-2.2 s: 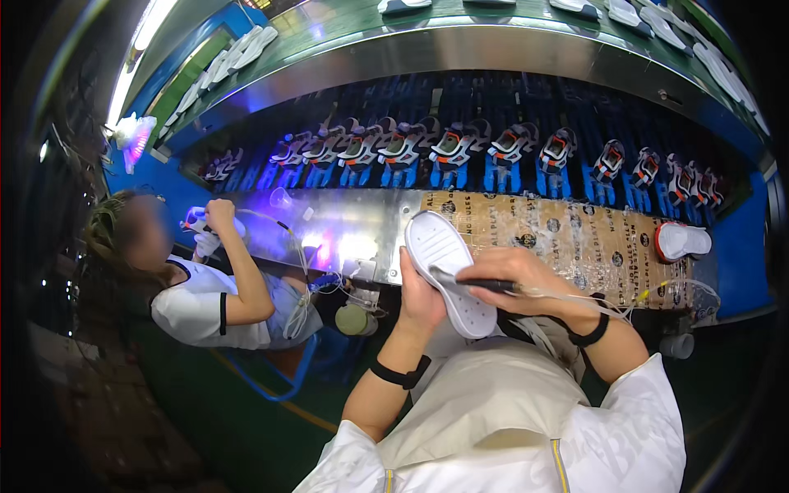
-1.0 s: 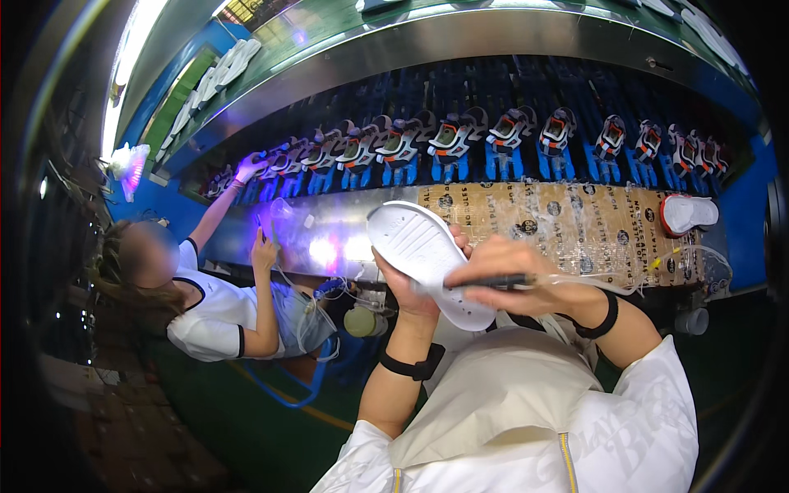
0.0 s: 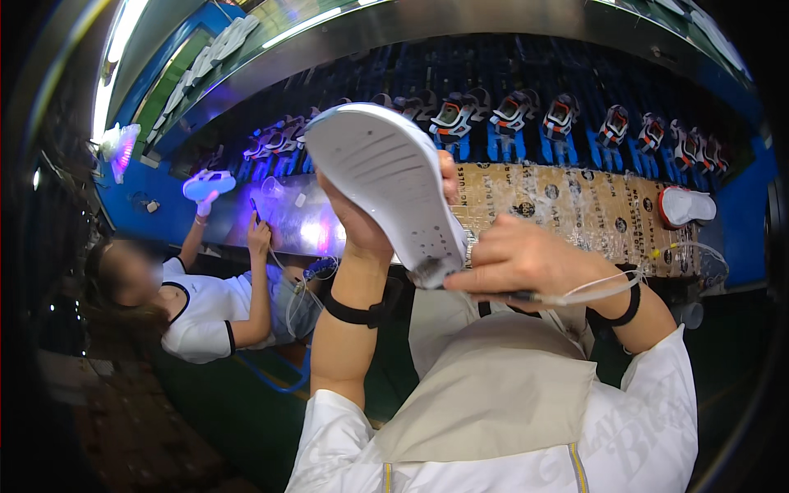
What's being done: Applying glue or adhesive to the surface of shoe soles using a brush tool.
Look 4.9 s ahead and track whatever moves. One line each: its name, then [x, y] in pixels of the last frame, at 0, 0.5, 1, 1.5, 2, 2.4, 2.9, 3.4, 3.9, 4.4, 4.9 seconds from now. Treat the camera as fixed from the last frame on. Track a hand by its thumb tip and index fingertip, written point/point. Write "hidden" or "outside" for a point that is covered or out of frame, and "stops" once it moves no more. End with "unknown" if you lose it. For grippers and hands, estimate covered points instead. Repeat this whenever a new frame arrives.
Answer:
black glue brush with tube: [487, 290] [496, 268] [501, 290] [495, 281] [505, 237] [486, 226] [471, 290] [437, 249] [446, 228] [448, 270] [457, 301]
white shoe sole: [390, 191] [462, 183] [456, 209] [431, 222] [375, 214] [428, 239] [429, 215] [426, 224] [423, 215] [404, 200] [382, 186]
left hand: [307, 161]/[420, 138] [411, 103]/[483, 124] [464, 126]/[484, 177] [431, 150]/[452, 193] [310, 211]/[361, 185] [396, 248]/[440, 242] [409, 237]/[442, 216] [389, 244]/[430, 218] [395, 233]/[437, 206] [372, 225]/[412, 196] [349, 206]/[410, 186]
right hand: [484, 299]/[456, 283] [490, 302]/[465, 282] [491, 305]/[463, 289] [492, 292]/[461, 279] [506, 243]/[487, 233] [479, 234]/[470, 226] [457, 291]/[444, 284] [429, 263]/[411, 246] [440, 233]/[426, 213] [444, 289]/[415, 271] [450, 323]/[419, 314]

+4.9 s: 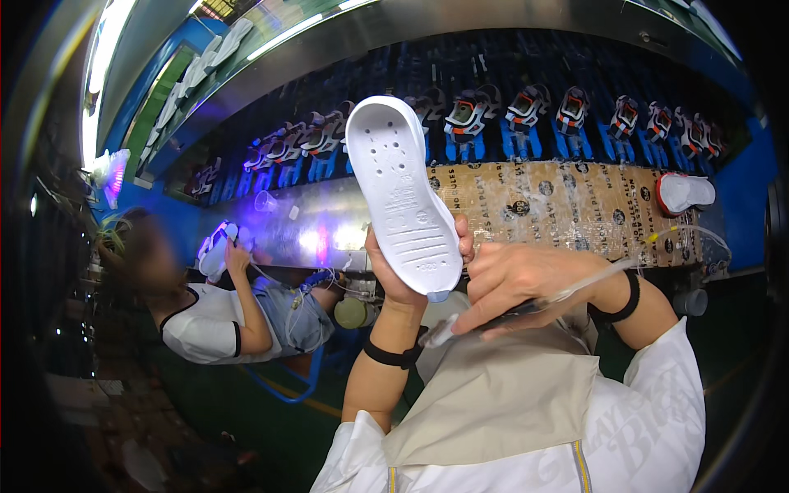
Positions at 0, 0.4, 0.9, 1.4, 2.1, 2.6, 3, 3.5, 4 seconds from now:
black glue brush with tube: [496, 316] [505, 299] [504, 311] [504, 294] [520, 230] [511, 237] [515, 235] [516, 231] [526, 215]
white shoe sole: [402, 195] [400, 176] [461, 189] [454, 203] outside outside stops
white shoe sole: hidden hidden hidden [233, 39] [233, 39] [233, 39] [226, 40] [231, 86] [437, 289]
left hand: [366, 218]/[433, 192] [348, 207]/[437, 185] [386, 188]/[455, 188] [409, 197]/[457, 205] [256, 36]/[290, 34] outside [230, 65]/[210, 82] [212, 138]/[209, 141] [398, 253]/[409, 239]
right hand: [489, 339]/[458, 334] [494, 332]/[459, 315] [502, 328]/[470, 315] [499, 314]/[473, 304] [516, 242]/[507, 222] [512, 245]/[504, 230] [516, 246]/[508, 231] [512, 238]/[505, 223] [522, 223]/[514, 215]

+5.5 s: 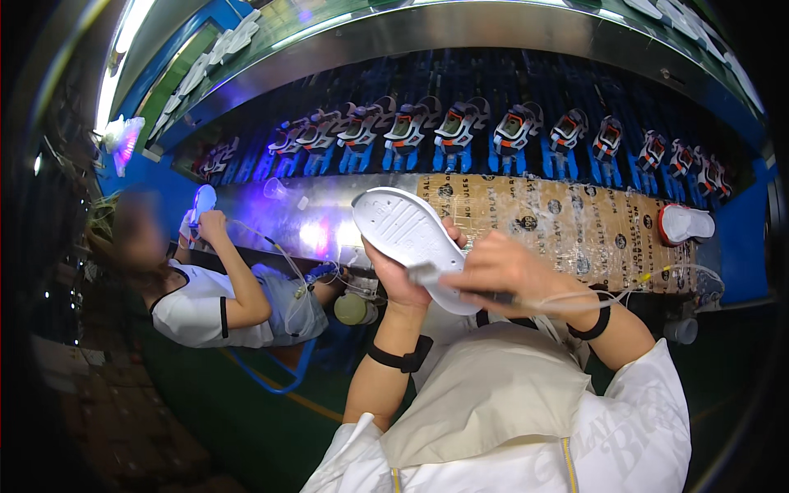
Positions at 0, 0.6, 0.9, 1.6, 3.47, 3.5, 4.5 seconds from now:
black glue brush with tube: [475, 291] [486, 308] [487, 300] [502, 294] [504, 238] [500, 238] [458, 203]
white shoe sole: [417, 246] [389, 222] [388, 200] [459, 181] [416, 253] [420, 254] [440, 226]
left hand: [363, 226]/[428, 207] [324, 197]/[399, 177] [312, 171]/[408, 153] [424, 109]/[486, 129] [359, 261]/[418, 252] [366, 263]/[424, 256] [410, 240]/[461, 228]
right hand: [467, 294]/[450, 282] [475, 323]/[452, 310] [482, 311]/[453, 300] [491, 304]/[465, 293] [499, 244]/[487, 235] [496, 243]/[485, 236] [452, 204]/[446, 186]

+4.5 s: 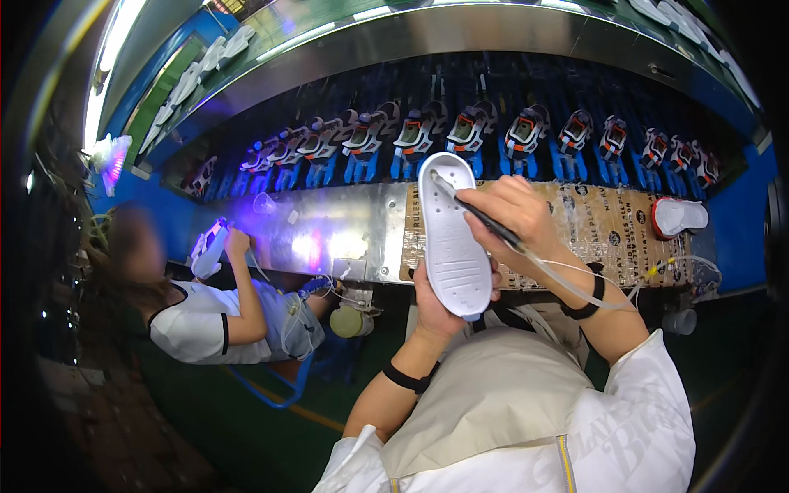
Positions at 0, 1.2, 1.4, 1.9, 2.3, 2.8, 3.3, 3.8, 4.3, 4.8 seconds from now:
black glue brush with tube: [478, 214] [452, 301] [463, 308] [473, 298] [484, 330] [473, 252] [463, 320] [474, 296] [472, 275] [518, 234]
white shoe sole: [454, 237] [427, 216] [423, 215] [410, 200] [408, 190] [439, 189] [431, 197] [452, 214] [434, 223] [373, 191]
left hand: [423, 252]/[475, 238] [399, 246]/[442, 219] [392, 240]/[434, 212] [365, 228]/[435, 203] [345, 219]/[437, 197] [379, 208]/[438, 195] [362, 205]/[434, 199] [391, 199]/[432, 212] [383, 209]/[424, 218] [315, 196]/[379, 187]
right hand: [472, 216]/[466, 198] [460, 306]/[432, 290] [459, 302]/[435, 290] [471, 313]/[447, 297] [479, 348]/[448, 342] [459, 263]/[443, 236] [453, 325]/[432, 310] [466, 307]/[447, 294] [462, 298]/[446, 282] [514, 244]/[510, 226]

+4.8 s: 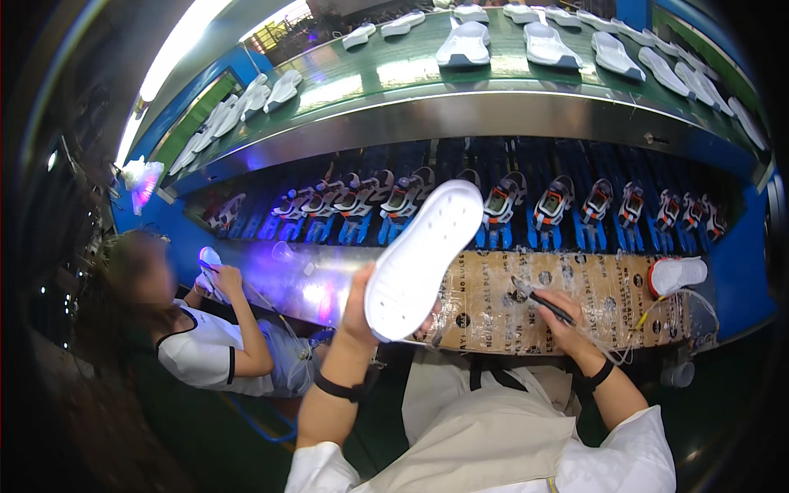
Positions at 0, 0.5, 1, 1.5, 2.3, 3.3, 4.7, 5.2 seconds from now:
black glue brush with tube: [544, 302] [534, 311] [536, 318] [543, 322] [538, 311] [492, 315] [472, 367] [482, 372]
white shoe sole: [422, 260] [375, 64] [401, 59] stops
white shoe sole: [284, 90] [284, 90] [284, 90] [284, 92] [415, 363] [462, 350] [389, 296] [435, 289]
left hand: [363, 258]/[425, 256] [360, 84]/[348, 75] [358, 48]/[332, 52] [298, 111]/[274, 121] [353, 322]/[368, 311] [411, 322]/[454, 301] [326, 256]/[412, 249] [401, 220]/[468, 235]
right hand: [539, 311]/[537, 294] [531, 318]/[530, 303] [534, 325]/[532, 310] [536, 328]/[533, 313] [534, 314]/[532, 306] [479, 325]/[469, 309] [466, 384]/[443, 372] [470, 383]/[447, 375]

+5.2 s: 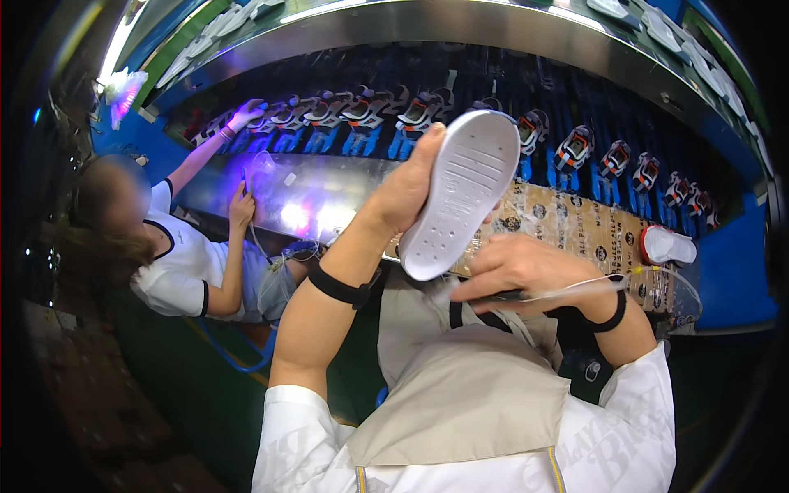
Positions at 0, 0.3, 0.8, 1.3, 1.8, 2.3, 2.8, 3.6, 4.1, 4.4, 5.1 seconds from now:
black glue brush with tube: [496, 297] [495, 298] [496, 288] [502, 259] [476, 225] [454, 292] [440, 228] [447, 217] [428, 289] [441, 306] [455, 280]
white shoe sole: [461, 195] [462, 211] [442, 220] [367, 204] [424, 251] [430, 222] [421, 224] [417, 218] [396, 204] [391, 196] [388, 171]
left hand: [428, 116]/[494, 147] [467, 142]/[497, 175] [453, 152]/[472, 191] [308, 186]/[364, 165] [394, 254]/[438, 254] [404, 234]/[443, 219] [393, 234]/[439, 218] [386, 229]/[423, 207] [369, 221]/[407, 198] [364, 208]/[410, 191] [342, 183]/[421, 176]
right hand: [481, 309]/[458, 297] [494, 313]/[470, 300] [490, 297]/[464, 287] [493, 269]/[479, 255] [464, 228]/[460, 224] [452, 298]/[443, 290] [427, 225]/[413, 203] [436, 232]/[425, 208] [425, 293]/[404, 279] [433, 306]/[405, 298] [445, 297]/[426, 279]

